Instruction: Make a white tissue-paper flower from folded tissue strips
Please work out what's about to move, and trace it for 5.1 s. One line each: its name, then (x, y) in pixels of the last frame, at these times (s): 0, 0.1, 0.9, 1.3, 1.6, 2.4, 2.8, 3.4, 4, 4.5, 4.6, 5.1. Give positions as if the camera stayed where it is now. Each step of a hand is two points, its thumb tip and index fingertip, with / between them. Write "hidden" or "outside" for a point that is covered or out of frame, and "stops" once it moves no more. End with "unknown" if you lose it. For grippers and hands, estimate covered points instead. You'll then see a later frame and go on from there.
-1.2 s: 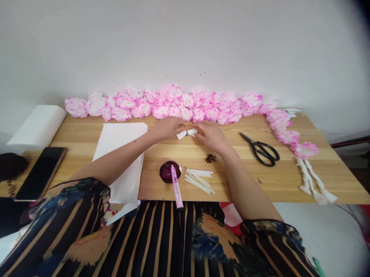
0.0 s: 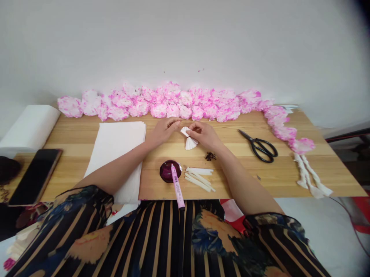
white pleated tissue-paper flower: (188, 137) (190, 134) (185, 128) (185, 126) (186, 124) (186, 125) (185, 129) (183, 130) (184, 126) (184, 127) (184, 129) (192, 119)
left hand: (180, 122)/(182, 122) (180, 120)/(182, 121) (184, 124)/(180, 126) (182, 122)/(179, 124) (185, 125)/(181, 121) (182, 127)/(182, 119) (186, 127)/(184, 121) (187, 133)/(184, 128) (184, 129)/(184, 118) (184, 128)/(184, 118) (185, 131)/(186, 120) (173, 103)/(184, 116)
right hand: (187, 132)/(189, 133) (189, 128)/(192, 130) (189, 126)/(190, 126) (188, 127)/(185, 122) (186, 131)/(185, 125) (187, 129)/(186, 124) (189, 127)/(188, 123) (189, 127)/(187, 120) (188, 126)/(187, 124) (192, 121)/(188, 123) (189, 125)/(186, 124) (199, 119)/(198, 118)

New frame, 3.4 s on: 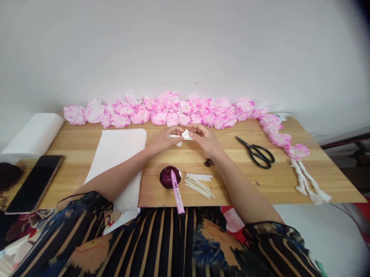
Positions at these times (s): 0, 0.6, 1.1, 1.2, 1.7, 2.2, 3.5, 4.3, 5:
white pleated tissue-paper flower: (183, 136) (183, 133) (183, 134) (184, 136) (191, 126) (186, 133) (189, 126) (185, 131) (184, 136)
left hand: (187, 140)/(184, 135) (184, 136)/(184, 126) (183, 135)/(183, 125) (184, 137)/(185, 127) (173, 112)/(183, 124) (183, 134)/(180, 132) (177, 142)/(178, 139) unknown
right hand: (188, 134)/(186, 128) (187, 133)/(186, 131) (191, 128)/(187, 130) (188, 132)/(185, 131) (197, 126)/(196, 125) (193, 127)/(190, 122) (195, 129)/(192, 126) (191, 133)/(186, 129) (187, 136)/(184, 135)

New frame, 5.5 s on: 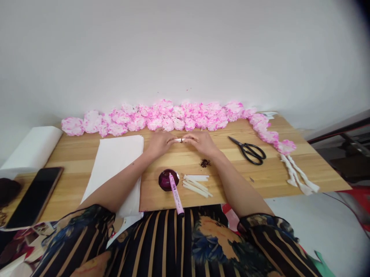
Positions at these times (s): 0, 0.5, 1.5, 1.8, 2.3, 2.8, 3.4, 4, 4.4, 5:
left hand: (177, 139)/(178, 141) (180, 140)/(180, 137) (177, 137)/(174, 139) (178, 138)/(177, 139) (178, 141)/(178, 141) (180, 138)/(177, 132) (179, 139)/(176, 139) (176, 137)/(176, 139) (180, 138)/(178, 140) (178, 145)/(179, 147)
right hand: (184, 140)/(181, 141) (185, 139)/(182, 139) (182, 138)/(183, 136) (190, 128)/(185, 128) (181, 140)/(180, 140) (185, 133)/(185, 133) (181, 139)/(186, 143) (183, 137)/(182, 138) stops

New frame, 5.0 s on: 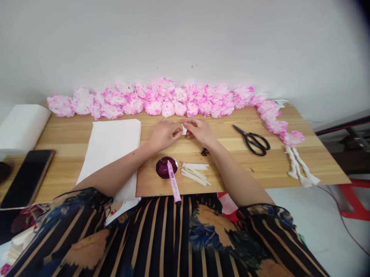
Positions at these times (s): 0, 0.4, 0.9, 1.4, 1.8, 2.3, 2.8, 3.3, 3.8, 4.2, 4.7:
white pleated tissue-paper flower: (184, 130) (178, 125) (180, 123) (180, 124) (180, 123) (179, 123) (180, 123) (180, 121) (180, 124) (179, 123) (181, 120)
left hand: (179, 131)/(179, 134) (178, 125)/(177, 128) (177, 124)/(175, 125) (177, 121)/(175, 126) (181, 125)/(178, 128) (177, 123)/(174, 127) (181, 125)/(178, 128) (176, 120)/(175, 124) (179, 121)/(176, 124) (180, 122)/(177, 125) (177, 121)/(175, 120)

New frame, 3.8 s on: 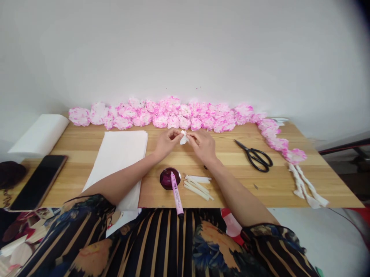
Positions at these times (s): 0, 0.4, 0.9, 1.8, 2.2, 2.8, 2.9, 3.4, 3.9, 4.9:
left hand: (183, 134)/(181, 137) (184, 135)/(182, 137) (182, 134)/(179, 133) (183, 135)/(181, 135) (184, 135)/(180, 135) (184, 136)/(181, 136) (185, 137)/(183, 138) (183, 133)/(177, 133) (182, 131)/(178, 132) (181, 130)/(180, 124)
right hand: (187, 135)/(185, 137) (187, 137)/(186, 136) (191, 133)/(188, 133) (190, 134)/(187, 136) (188, 135)/(186, 136) (188, 134)/(187, 135) (187, 135)/(187, 136) (248, 115)/(243, 110) unknown

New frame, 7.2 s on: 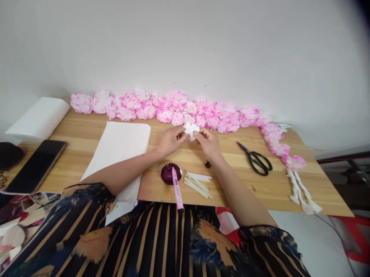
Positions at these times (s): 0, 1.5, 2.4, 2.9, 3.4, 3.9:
right hand: (194, 131)/(195, 136) (191, 138)/(186, 136) (190, 139)/(185, 137) (191, 138)/(187, 138) stops

